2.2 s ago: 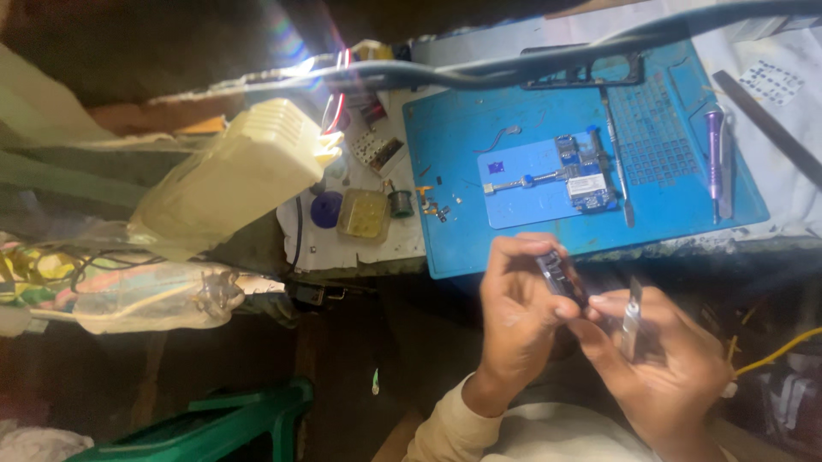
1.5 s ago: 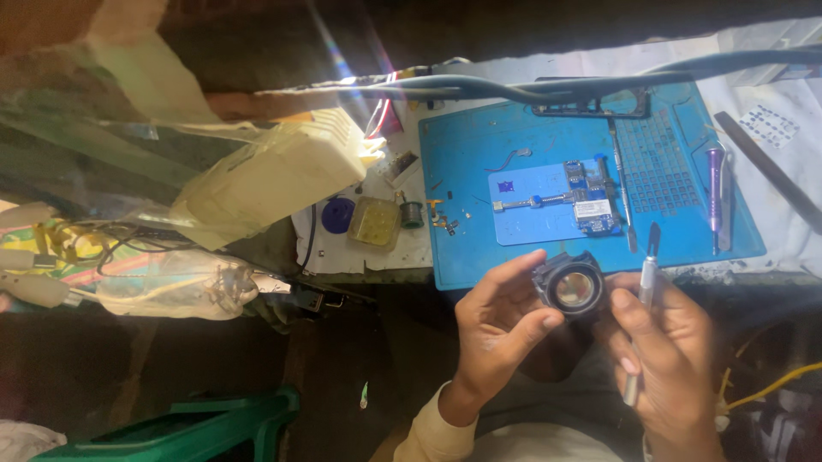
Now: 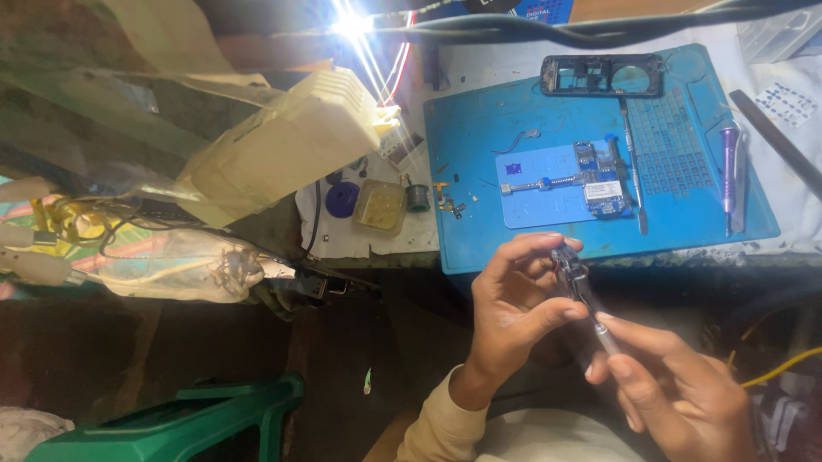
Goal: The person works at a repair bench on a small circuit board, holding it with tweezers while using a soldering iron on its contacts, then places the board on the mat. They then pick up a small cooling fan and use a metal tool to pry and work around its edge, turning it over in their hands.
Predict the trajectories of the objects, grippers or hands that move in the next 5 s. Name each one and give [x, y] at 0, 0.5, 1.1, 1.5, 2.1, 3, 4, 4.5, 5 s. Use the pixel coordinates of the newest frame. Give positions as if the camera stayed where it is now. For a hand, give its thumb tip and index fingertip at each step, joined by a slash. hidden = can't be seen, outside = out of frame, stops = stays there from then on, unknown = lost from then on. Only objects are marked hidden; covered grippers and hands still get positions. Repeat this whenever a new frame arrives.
small black speaker module: [570, 273] [558, 285] [544, 287] [549, 295] [541, 292] [553, 310] [542, 326] [542, 323] [557, 328]
silver craft knife: [616, 357] [616, 361] [590, 354] [593, 362] [598, 364] [589, 377] [620, 350] [655, 352] [656, 331]
left hand: [581, 310]/[556, 241] [572, 319]/[550, 253] [542, 301]/[539, 254] [547, 316]/[546, 267] [533, 305]/[534, 254] [549, 329]/[549, 279] [537, 303]/[566, 296] [567, 319]/[569, 313] [575, 309]/[583, 315]
right hand: [626, 370]/[613, 324] [619, 380]/[615, 333] [583, 359]/[591, 323] [589, 367]/[599, 333] [591, 372]/[606, 334] [585, 388]/[596, 347] [660, 393]/[611, 326] [673, 377]/[628, 340] [677, 352]/[624, 324]

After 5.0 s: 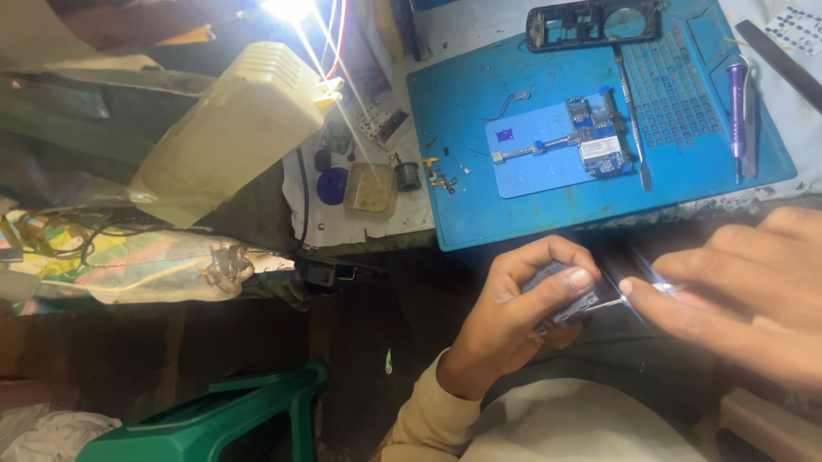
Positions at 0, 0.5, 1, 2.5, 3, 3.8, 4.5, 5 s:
small black speaker module: [563, 295] [569, 306] [562, 294] [566, 282] [567, 275] [569, 284] [570, 277] [583, 290]
silver craft knife: [668, 290] [669, 291] [672, 286] [673, 275] [666, 271] [681, 264] [676, 261] [683, 268]
left hand: [580, 275]/[589, 280] [586, 275]/[595, 296] [577, 274]/[586, 282] [582, 266]/[589, 266] [587, 259]/[593, 260] [589, 263]/[598, 272] [589, 258]/[596, 264] [597, 267]/[611, 275]
right hand: [692, 310]/[634, 286] [688, 309]/[632, 292] [691, 314]/[640, 285] [696, 305]/[634, 275] [679, 293]/[632, 269] [712, 278]/[649, 271] [691, 277]/[637, 266] [697, 279]/[643, 276]

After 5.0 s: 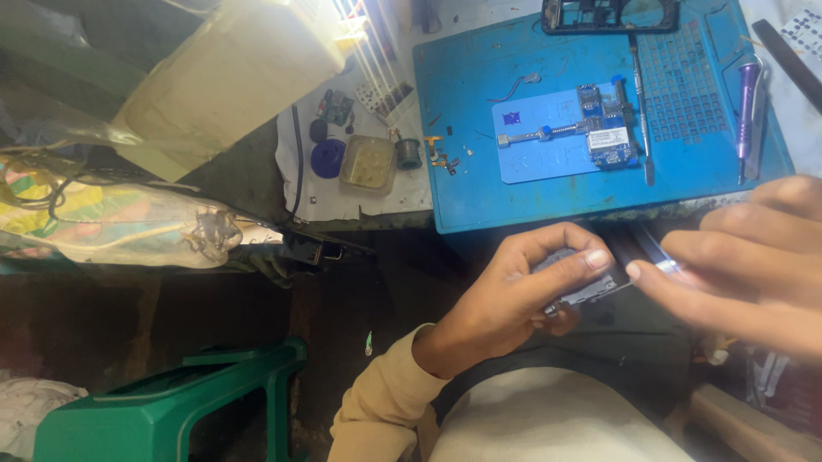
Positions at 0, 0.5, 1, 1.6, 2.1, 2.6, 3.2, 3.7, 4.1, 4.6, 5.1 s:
small black speaker module: [575, 282] [585, 290] [574, 274] [594, 306] [582, 277] [584, 276] [605, 298] [565, 250] [565, 249] [552, 263] [538, 269]
silver craft knife: [673, 267] [683, 274] [682, 271] [692, 283] [707, 273] [694, 265] [709, 272] [709, 293] [626, 304] [606, 310] [588, 314]
left hand: [592, 260]/[604, 269] [596, 264]/[608, 279] [591, 258]/[600, 262] [613, 271]/[623, 295] [602, 259]/[610, 266] [608, 258]/[614, 263] [621, 264]/[631, 284] [559, 234]/[565, 212] [545, 237]/[566, 217] [538, 264]/[548, 240] [517, 277]/[517, 246]
right hand: [685, 278]/[634, 272] [707, 292]/[650, 280] [705, 325]/[640, 274] [707, 295]/[660, 297] [722, 305]/[665, 273] [713, 294]/[657, 264] [736, 303]/[677, 285] [687, 320]/[683, 278] [629, 318]/[623, 278] [606, 319]/[610, 287] [589, 314]/[577, 289]

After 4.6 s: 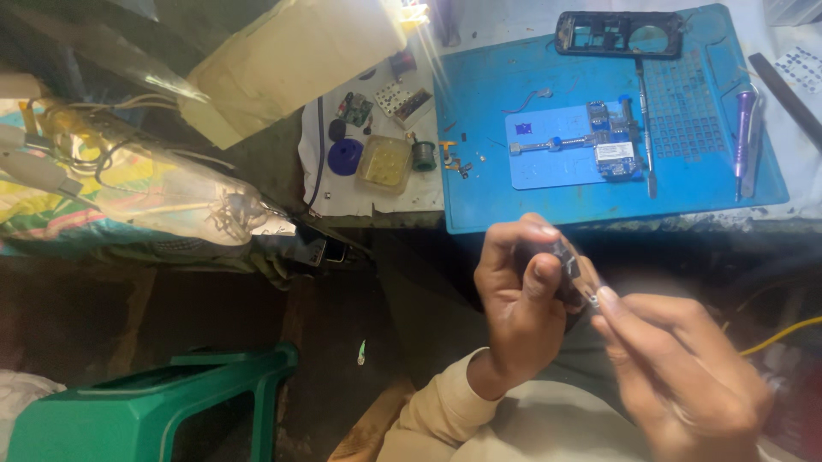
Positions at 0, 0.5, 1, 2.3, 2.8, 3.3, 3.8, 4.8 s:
small black speaker module: [557, 267] [544, 272] [550, 267] [547, 289] [557, 302] [553, 292] [565, 300] [555, 330]
silver craft knife: [606, 317] [587, 323] [609, 318] [588, 332] [589, 330] [591, 332] [601, 327] [588, 328]
left hand: [544, 267]/[553, 245] [524, 278]/[524, 250] [532, 274]/[541, 243] [524, 290]/[518, 260] [545, 294]/[530, 271] [536, 293]/[527, 263] [554, 294]/[537, 270] [553, 356]/[522, 322]
right hand: [606, 327]/[611, 294] [588, 323]/[578, 298] [612, 329]/[612, 295] [587, 331]/[573, 312] [593, 336]/[589, 304] [593, 325]/[577, 311] [596, 330]/[606, 308] [594, 339]/[597, 312]

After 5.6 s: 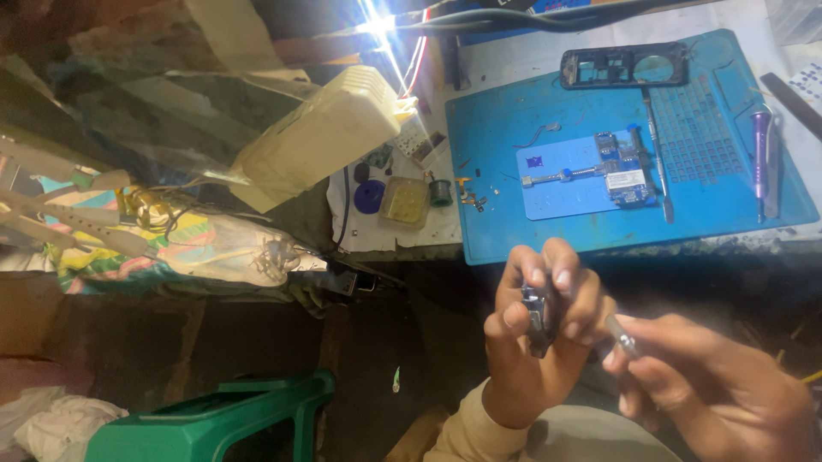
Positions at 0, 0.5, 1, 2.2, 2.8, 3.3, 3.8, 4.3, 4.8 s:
small black speaker module: [537, 318] [549, 304] [536, 275] [589, 265] [616, 284] [611, 278] [634, 296] [637, 326] [605, 293]
silver craft knife: [633, 352] [624, 344] [695, 379] [674, 285] [731, 274] [739, 311] [726, 315] [740, 336] [706, 341]
tiny component with red wire: hidden hidden hidden hidden [650, 285] [647, 275] [640, 281] [633, 288] [626, 295]
left hand: [513, 308]/[537, 292] [514, 277]/[547, 286] [468, 266]/[533, 250] [536, 247]/[624, 240] [546, 271]/[645, 305] [552, 276]/[638, 288] [623, 345]/[639, 285] [641, 375]/[637, 293] [568, 316]/[634, 296]
right hand: [649, 372]/[631, 329] [635, 362]/[636, 330] [743, 391]/[706, 350] [611, 265]/[626, 245] [673, 256]/[646, 246] [670, 305]/[681, 270] [657, 286]/[676, 262] [673, 294]/[694, 298] [642, 319]/[646, 278]

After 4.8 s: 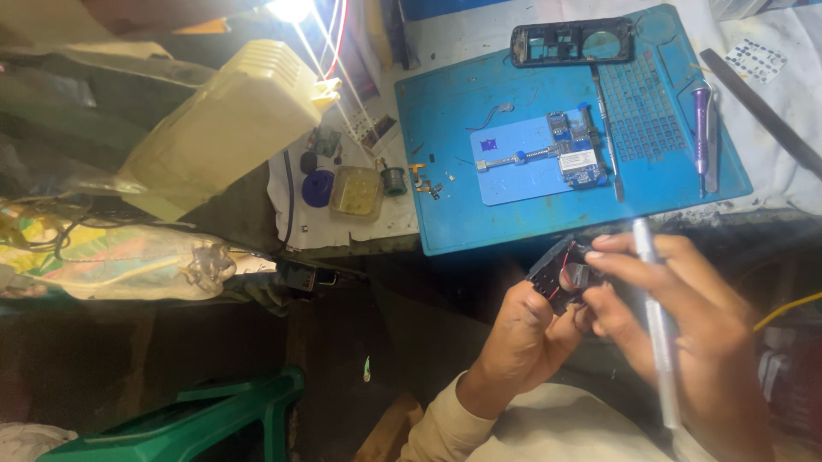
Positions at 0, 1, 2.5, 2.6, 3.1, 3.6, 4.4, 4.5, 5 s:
small black speaker module: [563, 273] [556, 285] [572, 296] [574, 295] [584, 289] [576, 293] [512, 287] [502, 286] [539, 290]
silver craft knife: [656, 314] [751, 362] [718, 335] [716, 333] [656, 306] [606, 282] [668, 300] [655, 322] [666, 365]
tiny component with red wire: [582, 275] [658, 313] [640, 305] [637, 297] hidden hidden [461, 177] stops
left hand: [528, 299]/[589, 274] [529, 318]/[589, 257] [554, 335]/[600, 273] [557, 336]/[601, 278] [578, 326]/[603, 266] [592, 319]/[573, 255] [486, 302]/[519, 253] [477, 298]/[504, 250] [505, 296]/[528, 242]
right hand: [598, 297]/[600, 258] [662, 363]/[695, 342] [645, 325]/[675, 304] [643, 319]/[671, 300] outside [548, 278]/[536, 256] [631, 273]/[633, 236] [627, 302]/[632, 270] [633, 342]/[646, 313]

